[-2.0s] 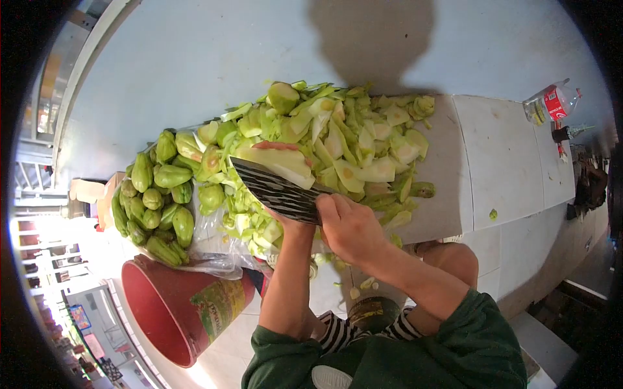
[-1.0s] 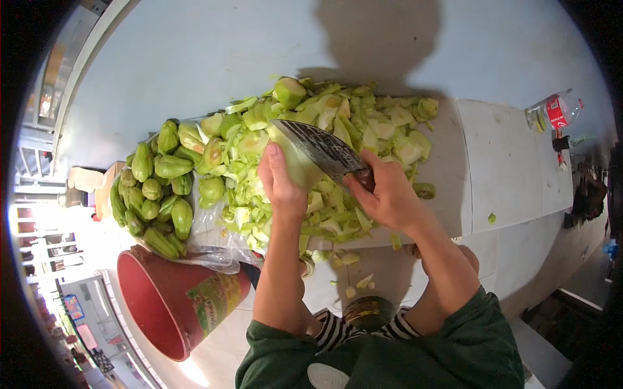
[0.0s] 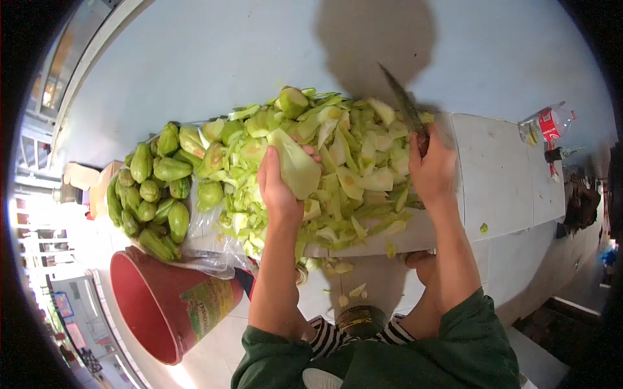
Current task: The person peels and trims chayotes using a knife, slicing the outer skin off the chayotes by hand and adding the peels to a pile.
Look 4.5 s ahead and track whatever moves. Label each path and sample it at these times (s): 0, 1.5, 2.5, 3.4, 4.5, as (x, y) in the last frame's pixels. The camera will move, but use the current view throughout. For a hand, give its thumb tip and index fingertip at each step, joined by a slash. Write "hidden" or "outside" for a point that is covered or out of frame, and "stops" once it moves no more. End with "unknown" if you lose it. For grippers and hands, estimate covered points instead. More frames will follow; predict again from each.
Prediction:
striped cleaver knife: (406, 107) (376, 132) (344, 156) (335, 180) (394, 184)
pale peeled chayote: (295, 164) (280, 163) (296, 171) (257, 170) hidden
left hand: (269, 148)/(293, 138) (255, 148)/(277, 142) (291, 158)/(292, 145) (233, 170)/(244, 151) (119, 288)/(119, 278)
right hand: (411, 138)/(418, 131) (385, 159)/(395, 162) (367, 180)/(376, 169) (339, 197)/(349, 188) (400, 209)/(410, 208)

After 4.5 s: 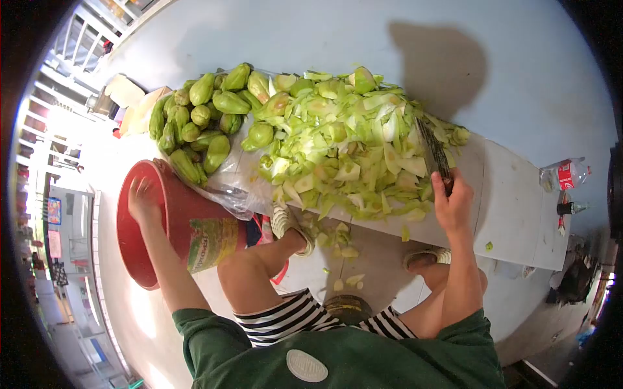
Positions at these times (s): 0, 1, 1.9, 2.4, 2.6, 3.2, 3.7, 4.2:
striped cleaver knife: (435, 154) (409, 156) (421, 157) (439, 143) (421, 157) (402, 151) (411, 144) (435, 124)
long green chayote: (185, 166) (184, 157) (202, 122) (378, 145) (403, 123) (389, 124) (400, 112) (385, 121)
left hand: (135, 186)/(140, 178) (192, 159)/(181, 162) (198, 149)/(212, 126) (359, 148)/(380, 145) (388, 152)/(395, 147) (362, 147)/(375, 143) (385, 150)/(388, 138) (384, 142)/(382, 126)
right hand: (436, 173)/(442, 178) (417, 174)/(425, 175) (424, 182)/(434, 179) (441, 175)/(452, 171) (436, 180)/(448, 169) (425, 172)/(434, 165) (426, 165)/(438, 159) (441, 149)/(446, 148)

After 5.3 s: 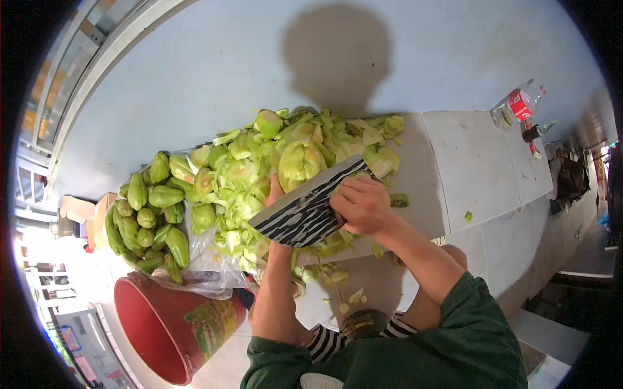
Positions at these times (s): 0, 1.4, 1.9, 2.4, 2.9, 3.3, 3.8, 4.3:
striped cleaver knife: (310, 208) (309, 208) (326, 198) (346, 142) (308, 202) (336, 163) (322, 177) (307, 204)
long green chayote: (300, 167) (298, 168) (301, 167) (286, 179) (296, 166) (299, 177) (272, 177) (289, 170)
left hand: (302, 185)/(286, 168) (296, 199)/(291, 182) (311, 207)/(304, 188) (303, 203)/(304, 183) (302, 199)/(298, 185) (316, 207)/(312, 188) (295, 203)/(293, 181) (290, 187)/(297, 179)
right hand: (338, 210)/(343, 206) (337, 211)/(341, 203) (349, 201)/(353, 192) (360, 169)/(368, 163) (332, 211)/(343, 199) (342, 189)/(348, 179) (342, 190)/(349, 177) (333, 212)/(343, 200)

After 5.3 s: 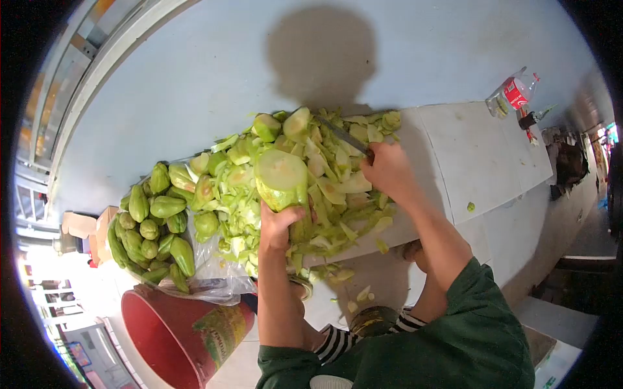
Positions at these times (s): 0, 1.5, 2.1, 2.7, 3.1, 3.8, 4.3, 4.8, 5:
striped cleaver knife: (347, 137) (319, 194) (337, 155) (300, 224) (302, 220) (306, 213) (311, 201) (308, 209) (319, 180)
long green chayote: (282, 182) (304, 174) (280, 198) (282, 188) (285, 183) (274, 186) (268, 194) (278, 186) (287, 208)
left hand: (301, 210)/(299, 186) (320, 216)/(296, 174) (279, 204)/(276, 175) (260, 184)/(287, 172) (265, 181)/(285, 167) (254, 186)/(276, 171) (249, 186)/(270, 172) (260, 186)/(282, 175) (262, 185)/(285, 175)
right hand: (364, 161)/(371, 160) (351, 204)/(355, 192) (354, 176)/(359, 172) (333, 225)/(336, 216) (333, 220)/(337, 212) (337, 217)/(343, 206) (337, 211)/(343, 198) (336, 208)/(341, 200) (340, 198)/(345, 189)

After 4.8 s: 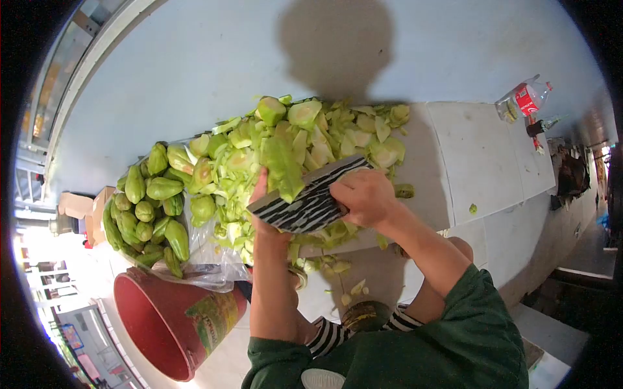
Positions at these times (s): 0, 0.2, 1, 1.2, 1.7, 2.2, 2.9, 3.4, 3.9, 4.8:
striped cleaver knife: (310, 199) (323, 169) (340, 148) (323, 161) (302, 209) (321, 179) (333, 154) (300, 203) (313, 193) (305, 201)
long green chayote: (280, 173) (288, 196) (286, 189) (273, 186) (283, 174) (272, 189) (279, 188) (278, 171) (279, 175) (273, 174)
left hand: (261, 172)/(285, 162) (263, 171)/(288, 162) (260, 175)/(291, 164) (244, 176)/(275, 159) (260, 173)/(288, 159) (245, 177)/(270, 158) (250, 180)/(282, 157) (251, 174)/(282, 156) (260, 178)/(284, 160) (247, 179)/(274, 157)
right hand: (339, 200)/(345, 191) (344, 189)/(350, 181) (361, 169)/(368, 168) (348, 180)/(356, 174) (332, 213)/(337, 203) (344, 199)/(349, 189) (346, 176)/(355, 174) (330, 211)/(335, 201) (336, 206)/(342, 192) (332, 212)/(339, 199)

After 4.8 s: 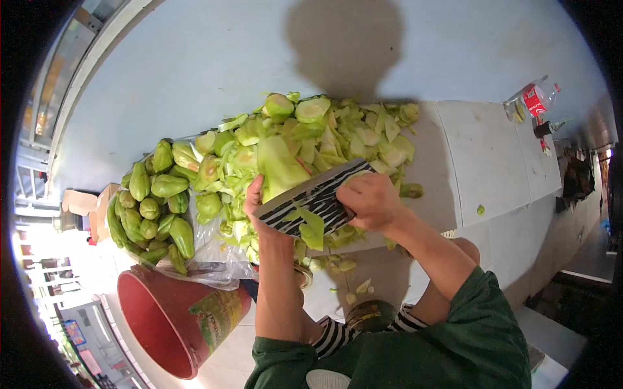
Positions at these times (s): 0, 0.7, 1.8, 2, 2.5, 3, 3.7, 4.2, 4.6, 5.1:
striped cleaver knife: (314, 201) (324, 180) (323, 188) (326, 174) (330, 158) (316, 199) (320, 199) (323, 181) (324, 166) (329, 163)
long green chayote: (281, 173) (281, 189) (282, 177) (289, 192) (292, 189) (275, 178) (281, 175) (288, 192) (292, 189) (280, 184)
right hand: (342, 212)/(349, 199) (346, 193)/(352, 183) (346, 207)/(354, 192) (346, 198)/(354, 186) (352, 178)/(359, 173) (346, 207)/(351, 196) (349, 212)/(355, 196) (348, 202)/(355, 191) (350, 189)/(358, 180) (349, 187)/(356, 179)

